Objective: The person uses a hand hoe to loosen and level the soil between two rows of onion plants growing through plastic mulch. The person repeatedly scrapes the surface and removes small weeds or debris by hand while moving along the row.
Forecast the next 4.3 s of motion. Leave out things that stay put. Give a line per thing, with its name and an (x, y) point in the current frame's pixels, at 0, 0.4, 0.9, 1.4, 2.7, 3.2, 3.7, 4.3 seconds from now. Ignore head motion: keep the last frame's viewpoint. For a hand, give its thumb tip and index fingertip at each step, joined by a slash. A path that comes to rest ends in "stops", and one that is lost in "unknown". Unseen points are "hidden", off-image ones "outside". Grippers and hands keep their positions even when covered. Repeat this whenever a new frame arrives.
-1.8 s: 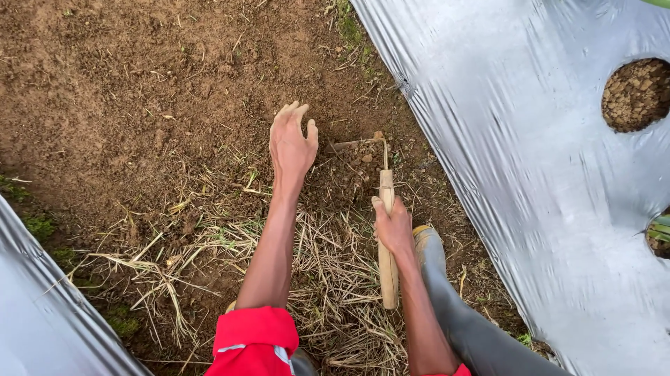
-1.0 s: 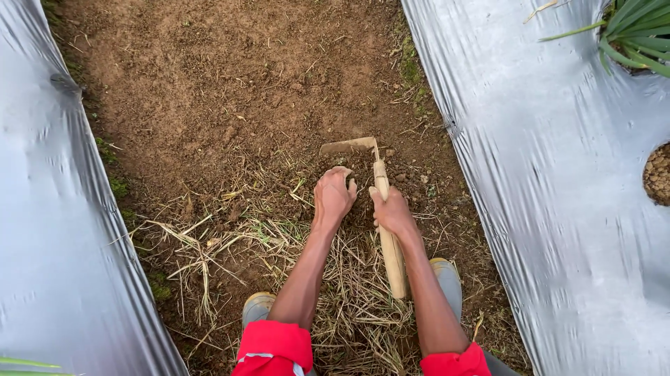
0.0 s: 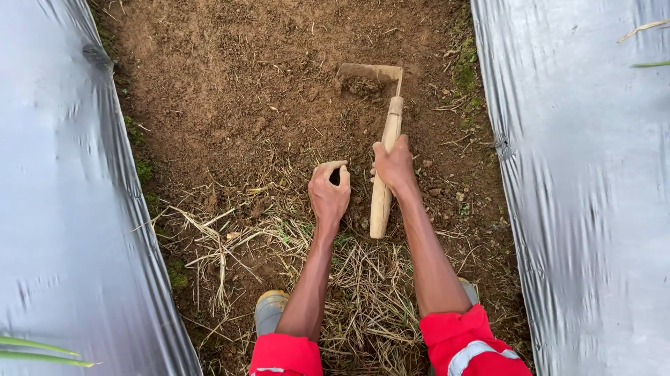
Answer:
hand hoe with wooden handle: (393, 123) (376, 165) (341, 146) (348, 173) (302, 162) (274, 175) (252, 178) (237, 192)
left hand: (339, 170)/(345, 166) (311, 163)/(311, 156) (277, 164)/(272, 155) (279, 175)/(272, 175) (256, 186)/(252, 183) (225, 193)/(219, 188) (243, 208)/(239, 202) (236, 243)/(212, 230)
right hand: (379, 145)/(392, 141) (366, 190)/(377, 180) (334, 166)/(345, 166) (340, 194)/(349, 191) (297, 189)/(300, 185) (266, 201)/(277, 202) (251, 207)/(261, 200) (238, 220)/(255, 206)

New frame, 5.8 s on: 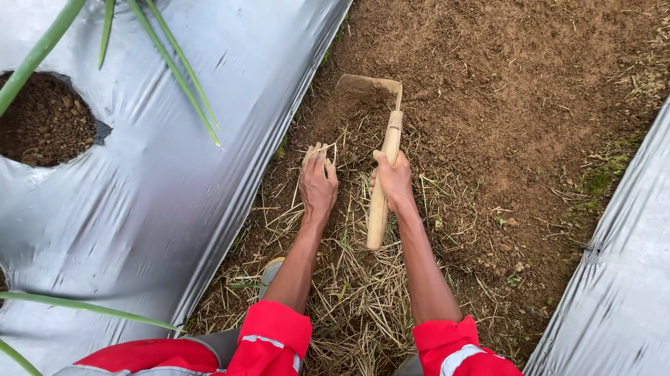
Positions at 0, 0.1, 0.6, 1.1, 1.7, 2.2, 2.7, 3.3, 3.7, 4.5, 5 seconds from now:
hand hoe with wooden handle: (393, 138) (377, 140) (381, 182) (416, 142) (431, 183) (417, 158) (417, 191) (430, 160) (433, 184) (435, 211) (491, 168)
left hand: (327, 164)/(324, 153) (329, 168)/(324, 155) (329, 147)/(317, 132) (340, 157)/(320, 137) (376, 155)/(368, 137) (372, 164)/(369, 156) (371, 178)/(372, 172) (371, 181)/(371, 175) (364, 185)/(367, 180) (410, 154)/(406, 143) (402, 176)/(415, 167)
right hand: (377, 154)/(379, 158) (366, 156)/(368, 161) (374, 208)/(385, 202) (399, 157)/(411, 163) (418, 201)/(425, 200) (401, 176)/(413, 178) (408, 208)/(413, 208) (416, 175)/(416, 178) (424, 198)/(424, 200) (428, 226)/(425, 229) (478, 187)/(471, 186)

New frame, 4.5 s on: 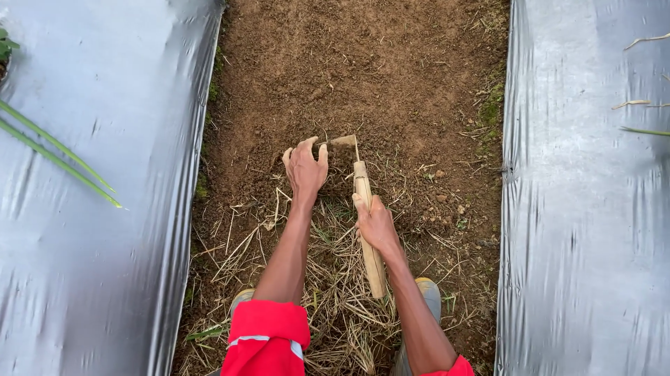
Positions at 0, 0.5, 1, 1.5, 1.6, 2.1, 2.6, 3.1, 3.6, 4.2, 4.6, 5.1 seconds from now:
hand hoe with wooden handle: (362, 188) (391, 132) (370, 156) (392, 167) (405, 157) (372, 163) (380, 162) (375, 175) (389, 186) (424, 137) (387, 194) (425, 177)
left hand: (322, 146)/(316, 139) (324, 169)/(333, 157) (322, 173)/(331, 160) (339, 148)/(330, 141) (333, 153)/(335, 149) (330, 163)/(335, 158) (332, 165)/(340, 160) (331, 170)/(338, 164) (325, 150)/(325, 143) (335, 179)/(335, 177) (326, 161)/(330, 148) (352, 171)/(357, 161)
right hand: (360, 204)/(362, 208) (386, 152)/(383, 154) (362, 170)/(368, 176) (391, 185)/(392, 187) (400, 172)/(400, 176) (368, 179)/(369, 183) (371, 175)/(375, 184) (365, 190)/(371, 196) (383, 207)/(389, 204) (411, 145)/(408, 153) (378, 206)/(382, 211) (414, 183)/(412, 192)

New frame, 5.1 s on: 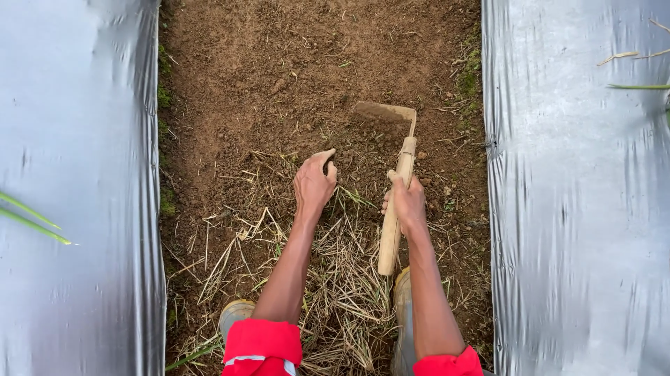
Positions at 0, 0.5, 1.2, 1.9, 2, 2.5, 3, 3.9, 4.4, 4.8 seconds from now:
hand hoe with wooden handle: (405, 164) (379, 143) (397, 172) (372, 148) (384, 134) (371, 156) (377, 185) (402, 209) (437, 179) (426, 178)
left hand: (329, 165)/(334, 153) (333, 170)/(337, 164) (330, 160)/(323, 141) (329, 163)/(332, 158) (329, 162)/(332, 157) (329, 163)/(331, 159) (320, 140)/(315, 128) (363, 150)/(360, 148) (363, 164)/(367, 158) (363, 165)/(368, 162)
right hand: (393, 172)/(395, 181) (369, 156)/(376, 164) (386, 184)/(392, 189) (362, 163)/(366, 169) (368, 147)/(369, 154) (364, 170)/(370, 174) (371, 204)/(377, 203) (392, 224)/(395, 228) (425, 192)/(428, 193) (414, 191)/(416, 195)

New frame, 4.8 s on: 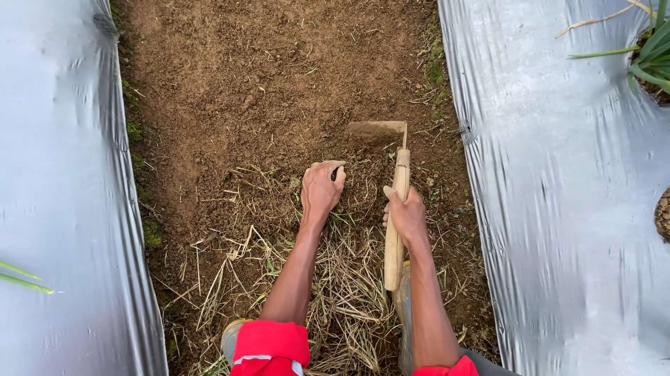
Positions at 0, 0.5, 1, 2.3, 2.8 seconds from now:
hand hoe with wooden handle: (401, 176) (410, 172) (393, 196) (420, 169) (400, 195)
left hand: (339, 171)/(344, 167) (343, 178)/(347, 176) (334, 155)/(335, 143) (357, 173)/(360, 167) (356, 152)/(346, 138)
right hand: (391, 191)/(394, 194) (395, 181)/(395, 187) (388, 214)/(391, 216) (403, 182)/(404, 185) (400, 213)/(402, 212)

